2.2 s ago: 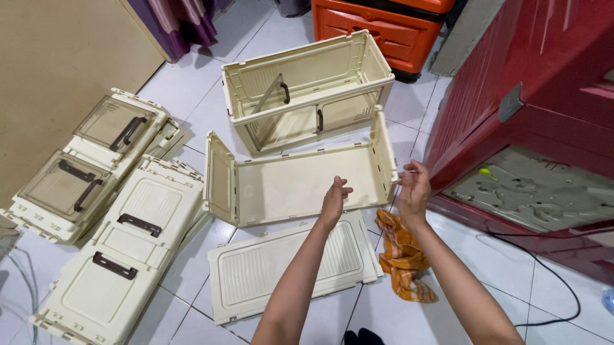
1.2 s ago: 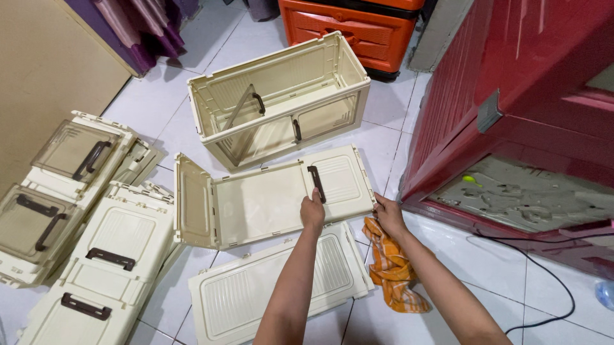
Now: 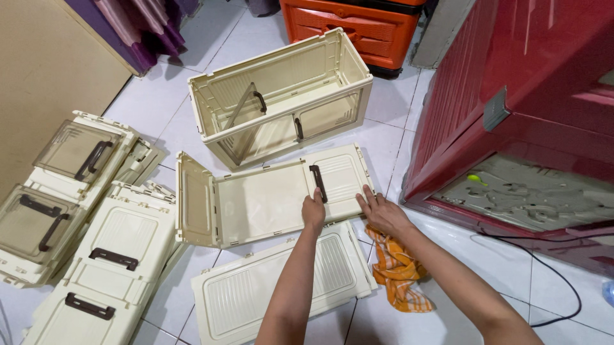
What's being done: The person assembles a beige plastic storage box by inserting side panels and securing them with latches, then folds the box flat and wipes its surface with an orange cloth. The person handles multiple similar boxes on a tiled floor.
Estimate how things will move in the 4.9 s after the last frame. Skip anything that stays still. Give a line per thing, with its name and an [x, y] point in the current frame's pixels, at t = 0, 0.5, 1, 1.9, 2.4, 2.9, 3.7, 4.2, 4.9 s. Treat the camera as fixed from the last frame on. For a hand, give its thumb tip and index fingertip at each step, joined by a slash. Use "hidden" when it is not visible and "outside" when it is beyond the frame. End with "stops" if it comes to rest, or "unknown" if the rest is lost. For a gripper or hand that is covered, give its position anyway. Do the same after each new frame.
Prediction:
beige side panel with dark handle: [339, 182] [334, 180] [331, 211] [336, 265] [339, 266] [339, 257] stops
beige side panel with dark handle: [196, 201] [196, 201] [196, 201] [196, 201] [196, 201] [196, 201] [242, 197] [247, 197] [239, 220]
left hand: [317, 188]/[317, 202] [310, 189]/[318, 199] [305, 225]/[309, 237] [310, 271]/[291, 256] [255, 258]/[249, 231] [176, 224]/[162, 215] [220, 228]/[218, 215] [226, 228]/[223, 214] [202, 214]/[203, 208]
right hand: [372, 213]/[359, 191] [372, 206]/[355, 183] [361, 206]/[361, 189] [358, 260]/[361, 239] [347, 249]/[350, 226] [260, 214]/[264, 197] [254, 206]/[256, 201] [272, 198]/[270, 201] [267, 219]/[263, 220]

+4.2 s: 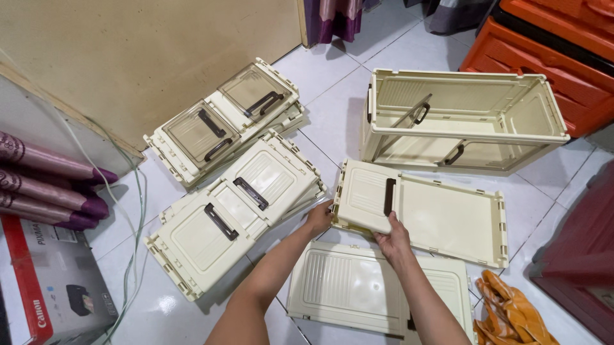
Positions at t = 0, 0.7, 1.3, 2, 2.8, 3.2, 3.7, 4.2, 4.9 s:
beige side panel with dark handle: [445, 299] [445, 299] [445, 299] [445, 299] [433, 304] [436, 306] [435, 304] [435, 307] [444, 304]
beige side panel with dark handle: [367, 197] [361, 217] [328, 275] [328, 284] [331, 291] [333, 283] [333, 283] [333, 283] [343, 287]
long ribbed beige panel: [374, 289] [374, 289] [374, 289] [374, 289] [374, 289] [374, 289] [374, 289] [374, 289] [392, 296]
left hand: [330, 215]/[332, 201] [326, 194]/[324, 188] [302, 253]/[307, 220] [302, 262]/[303, 228] [358, 265]/[356, 238] [416, 288]/[396, 247] [417, 295]/[405, 248] [415, 295]/[403, 254] [328, 212]/[321, 216]
right hand: [394, 211]/[387, 212] [392, 230]/[383, 228] [357, 300]/[362, 295] [359, 305]/[363, 298] [467, 275]/[470, 270] [457, 302]/[476, 291] [448, 299]/[456, 290] [449, 302]/[454, 297] [464, 297]/[459, 286]

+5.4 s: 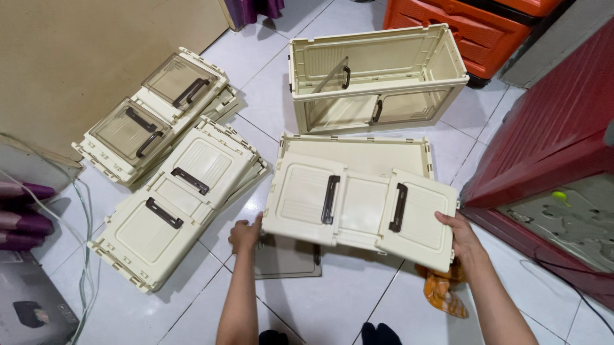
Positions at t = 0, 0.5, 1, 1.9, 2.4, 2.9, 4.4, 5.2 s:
beige side panel with dark handle: [420, 220] [430, 210] [430, 218] [427, 217] [433, 210] [436, 187] [395, 152] [404, 144]
beige side panel with dark handle: [305, 199] [319, 178] [318, 206] [318, 210] [320, 201] [326, 148] [313, 157] [321, 155]
long ribbed beige panel: [363, 209] [372, 194] [371, 211] [368, 213] [373, 205] [381, 169] [353, 147] [363, 145]
smoky clear door with handle: [288, 259] [296, 245] [271, 235] [255, 234] [256, 239] [286, 209] hidden hidden
left hand: [265, 220]/[245, 226] [287, 231]/[260, 220] [268, 218]/[245, 201] [250, 214]/[225, 205] [227, 208]/[228, 211] [256, 190]/[254, 186] [292, 163]/[276, 155] [302, 157]/[279, 138]
right hand: [436, 214]/[430, 205] [446, 204]/[445, 195] [446, 212]/[446, 201] [445, 209]/[446, 198] [451, 202]/[450, 190] [458, 183]/[448, 176] [410, 157]/[414, 154] [398, 113]/[399, 84]

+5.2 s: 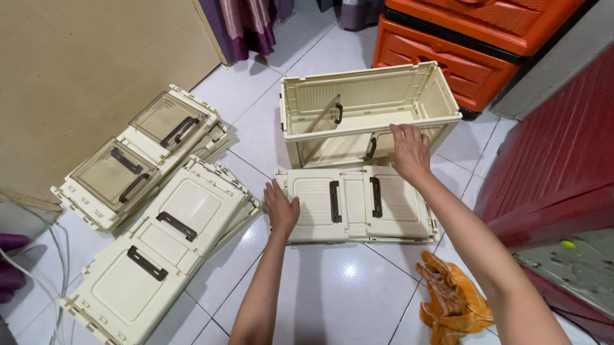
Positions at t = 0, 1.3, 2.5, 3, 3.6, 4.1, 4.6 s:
beige side panel with dark handle: [315, 203] [316, 128] stops
open-top beige storage box: [366, 113] [371, 117] [356, 260] [365, 225] [362, 182] stops
smoky clear door with handle: [320, 117] [320, 117] [320, 117] [320, 117] [320, 117] [309, 201] [311, 208]
left hand: [296, 200]/[272, 181] [263, 158]/[256, 146] [240, 308]/[231, 292] [258, 269]/[248, 256] [275, 238]/[268, 221] [293, 227]/[297, 204] [289, 228]/[297, 209]
right hand: [393, 156]/[394, 127] [422, 149]/[420, 147] [393, 306]/[398, 301] [393, 263]/[397, 262] [396, 217]/[399, 214] [345, 225]/[336, 176] [337, 224]/[328, 181]

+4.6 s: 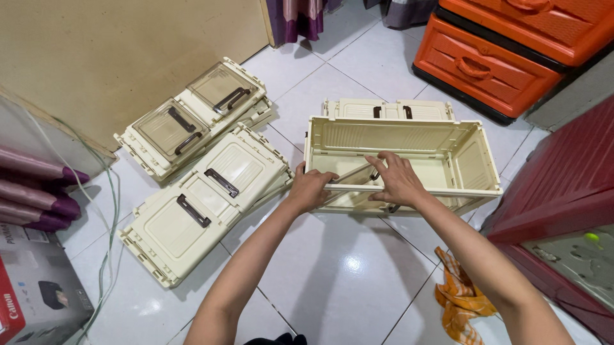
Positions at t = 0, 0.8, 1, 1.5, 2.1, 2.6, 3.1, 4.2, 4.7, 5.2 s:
smoky clear door with handle: [351, 179] [350, 183] [348, 199] [360, 198] [365, 194] [364, 197] [363, 200] stops
left hand: [327, 195]/[336, 179] [318, 194]/[327, 184] [317, 194]/[327, 185] [338, 198]/[333, 187] [355, 189]/[362, 183] [366, 190]/[363, 184] [366, 188]/[361, 182] [368, 190]/[363, 181] [366, 189]/[366, 178] [366, 187]/[367, 177]
right hand: [371, 198]/[370, 157] [357, 200]/[360, 181] [376, 196]/[381, 171] [401, 202]/[404, 203] [373, 208]/[391, 196] [381, 202]/[389, 195] [386, 206]/[390, 204] [387, 212]/[394, 205] [391, 210]/[397, 203] [391, 215]/[398, 205]

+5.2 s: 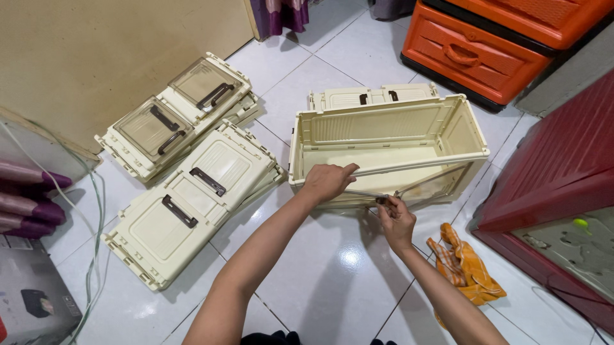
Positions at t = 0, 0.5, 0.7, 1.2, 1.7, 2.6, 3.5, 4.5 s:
smoky clear door with handle: [351, 197] [362, 203] [362, 203] [363, 199] [360, 201] [340, 198] [336, 209] [332, 256]
smoky clear door with handle: [429, 186] [436, 195] [437, 202] [439, 200] [425, 197] stops
left hand: [354, 180]/[355, 169] [359, 202]/[357, 196] [358, 198]/[355, 193] [354, 192]/[352, 186] [354, 193]/[348, 190] [313, 178]/[313, 179] [316, 193]/[312, 180] [316, 190]/[316, 178]
right hand: [381, 207]/[388, 197] [388, 213]/[390, 201] [388, 219]/[388, 213] [394, 207]/[394, 195] [385, 203]/[386, 197] [338, 215]/[332, 192] [340, 209]/[320, 193] [348, 239]/[331, 226]

